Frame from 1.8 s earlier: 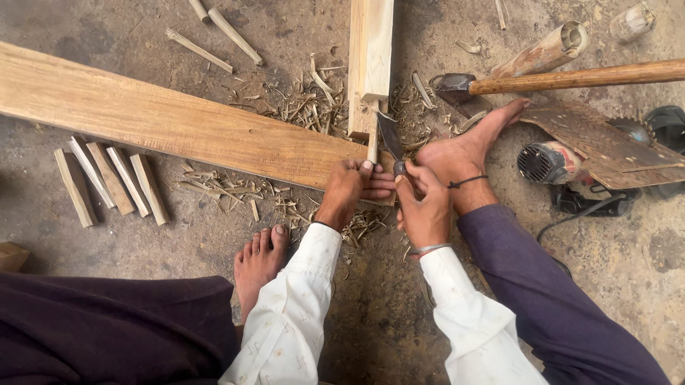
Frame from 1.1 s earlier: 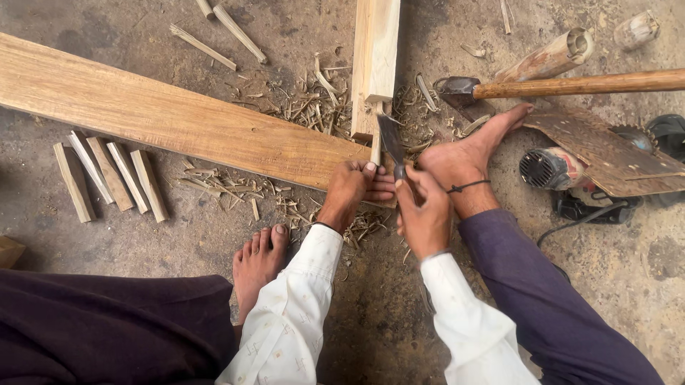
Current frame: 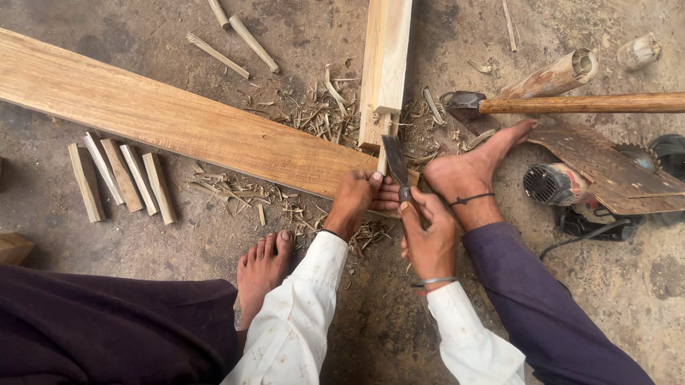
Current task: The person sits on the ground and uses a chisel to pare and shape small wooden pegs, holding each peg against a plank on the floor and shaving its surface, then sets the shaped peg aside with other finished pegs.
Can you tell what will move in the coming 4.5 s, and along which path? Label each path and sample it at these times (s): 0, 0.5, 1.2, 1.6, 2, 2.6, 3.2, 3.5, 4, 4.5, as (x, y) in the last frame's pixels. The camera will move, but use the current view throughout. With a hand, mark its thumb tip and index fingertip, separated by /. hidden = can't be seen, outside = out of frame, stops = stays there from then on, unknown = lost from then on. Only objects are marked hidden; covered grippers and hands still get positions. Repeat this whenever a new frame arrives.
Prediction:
wood-handled chisel: (405, 191) (406, 164) (404, 206) (402, 206) (404, 176) (415, 167) (406, 204) (406, 186) (407, 177) (404, 167)
right hand: (404, 196)/(409, 179) (405, 177)/(409, 164) (402, 217)/(408, 201) (404, 212)/(409, 195) (408, 185)/(412, 171) (422, 172)/(421, 164) (406, 220)/(413, 202) (405, 204)/(411, 190) (405, 189)/(410, 175) (405, 178)/(412, 164)

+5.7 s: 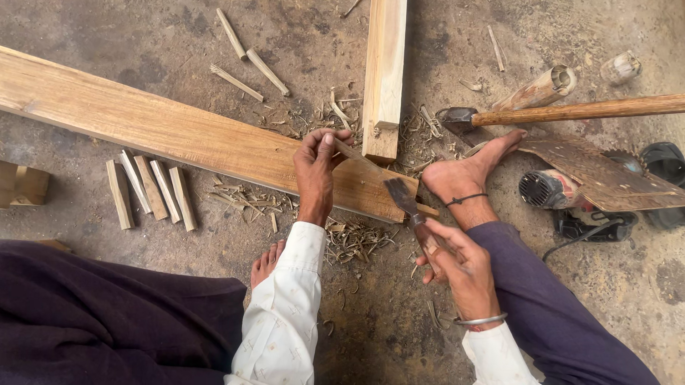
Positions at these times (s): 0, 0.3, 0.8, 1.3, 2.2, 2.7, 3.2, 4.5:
wood-handled chisel: (416, 218) (416, 203) (407, 159) (408, 164) (401, 162) (403, 172) (407, 175) (415, 176)
small wooden peg: (354, 155) (361, 170) (362, 165) (361, 164) stops
left hand: (330, 134)/(337, 130) (348, 142)/(350, 135) (358, 150)/(356, 135) (358, 150)/(357, 135) (357, 141)/(353, 138) (357, 135)/(350, 128) (361, 140)/(358, 136) (354, 151)/(357, 139)
right hand: (431, 245)/(426, 224) (444, 222)/(434, 204) (418, 130)/(413, 133) (440, 138)/(432, 151) (424, 146)/(411, 142) (424, 157)/(415, 159) (434, 168)/(422, 168) (454, 165)/(434, 164)

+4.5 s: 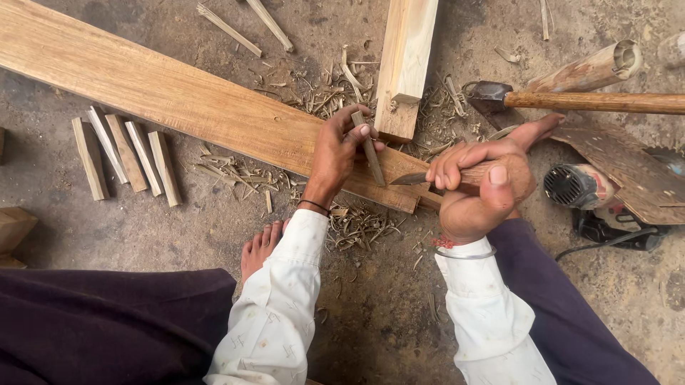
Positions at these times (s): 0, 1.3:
wood-handled chisel: (444, 176) (425, 177)
right hand: (499, 170)/(469, 162) (479, 169)/(449, 165)

